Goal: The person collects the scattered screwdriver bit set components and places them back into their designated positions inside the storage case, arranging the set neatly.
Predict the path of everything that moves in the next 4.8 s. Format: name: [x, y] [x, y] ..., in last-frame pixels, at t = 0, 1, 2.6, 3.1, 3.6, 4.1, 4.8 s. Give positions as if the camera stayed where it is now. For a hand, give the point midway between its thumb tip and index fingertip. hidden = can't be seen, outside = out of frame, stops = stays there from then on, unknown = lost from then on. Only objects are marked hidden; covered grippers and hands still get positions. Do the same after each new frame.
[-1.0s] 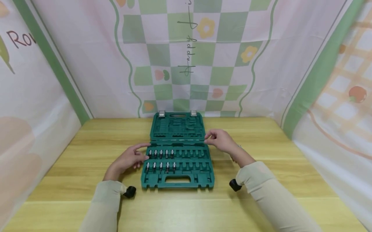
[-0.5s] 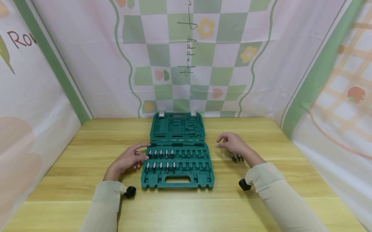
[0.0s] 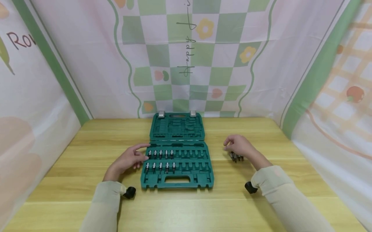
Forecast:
silver screwdriver bit socket: hidden [227, 156] [208, 148] [201, 151] [192, 155] [186, 160] [180, 165]
right hand: [232, 146] [233, 156] [214, 147] [208, 150] [199, 153] [192, 157] [187, 161]

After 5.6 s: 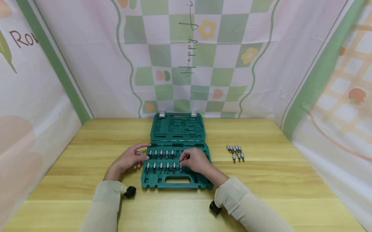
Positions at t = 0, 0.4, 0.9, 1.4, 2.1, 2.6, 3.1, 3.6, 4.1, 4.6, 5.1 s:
silver screwdriver bit socket: [229, 149] [229, 149] [229, 149] [229, 149] [229, 149] [229, 149] [229, 149] [229, 149] [226, 149] [224, 151] [222, 151]
right hand: [188, 163] [189, 158] [195, 152] [209, 144] [222, 143] [229, 143] [231, 144] [232, 144] [231, 146] [229, 148] [227, 148]

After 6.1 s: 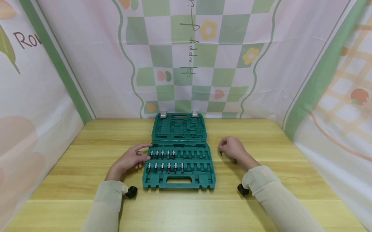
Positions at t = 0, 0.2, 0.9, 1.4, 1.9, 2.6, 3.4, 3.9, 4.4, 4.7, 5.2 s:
silver screwdriver bit socket: [221, 153] [218, 150] [210, 147] [202, 148] [194, 149] [184, 152] [178, 153] stops
right hand: [227, 148] [225, 146] [216, 144] [209, 145] [202, 147] [191, 149] [185, 150] [185, 151] [185, 151] [185, 150] [187, 147]

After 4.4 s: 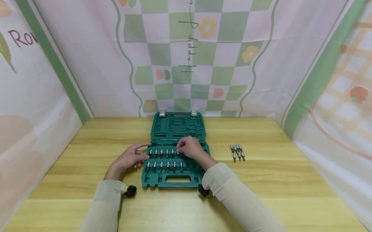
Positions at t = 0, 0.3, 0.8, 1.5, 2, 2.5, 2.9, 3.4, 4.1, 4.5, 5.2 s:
silver screwdriver bit socket: [232, 148] [232, 148] [232, 148] [232, 148] [232, 148] [232, 148] [232, 148] [232, 148] [231, 149] [227, 147] [222, 145]
right hand: [184, 150] [184, 149] [187, 146] [203, 140] [218, 141] [226, 141] [230, 142] [234, 144] [236, 146] [234, 147] [230, 143]

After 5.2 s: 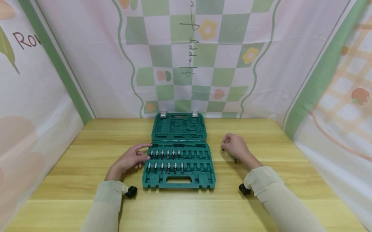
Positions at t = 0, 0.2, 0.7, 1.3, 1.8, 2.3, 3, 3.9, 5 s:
silver screwdriver bit socket: [223, 146] [219, 146] [211, 145] [201, 147] [195, 149] [188, 152] [184, 154] stops
right hand: [231, 144] [227, 143] [219, 143] [209, 145] [203, 147] [196, 149] [192, 151] [193, 152] [212, 144]

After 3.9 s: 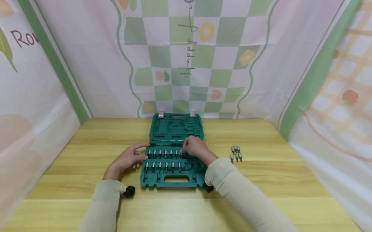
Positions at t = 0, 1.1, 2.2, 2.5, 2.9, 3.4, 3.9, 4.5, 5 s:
silver screwdriver bit socket: [232, 159] [232, 159] [232, 159] [232, 159] [232, 159] [230, 158] [228, 156] [223, 155] [216, 154]
right hand: [191, 151] [209, 144] [228, 149] [232, 152] [234, 153] [236, 158] [236, 158] [231, 156] [224, 154]

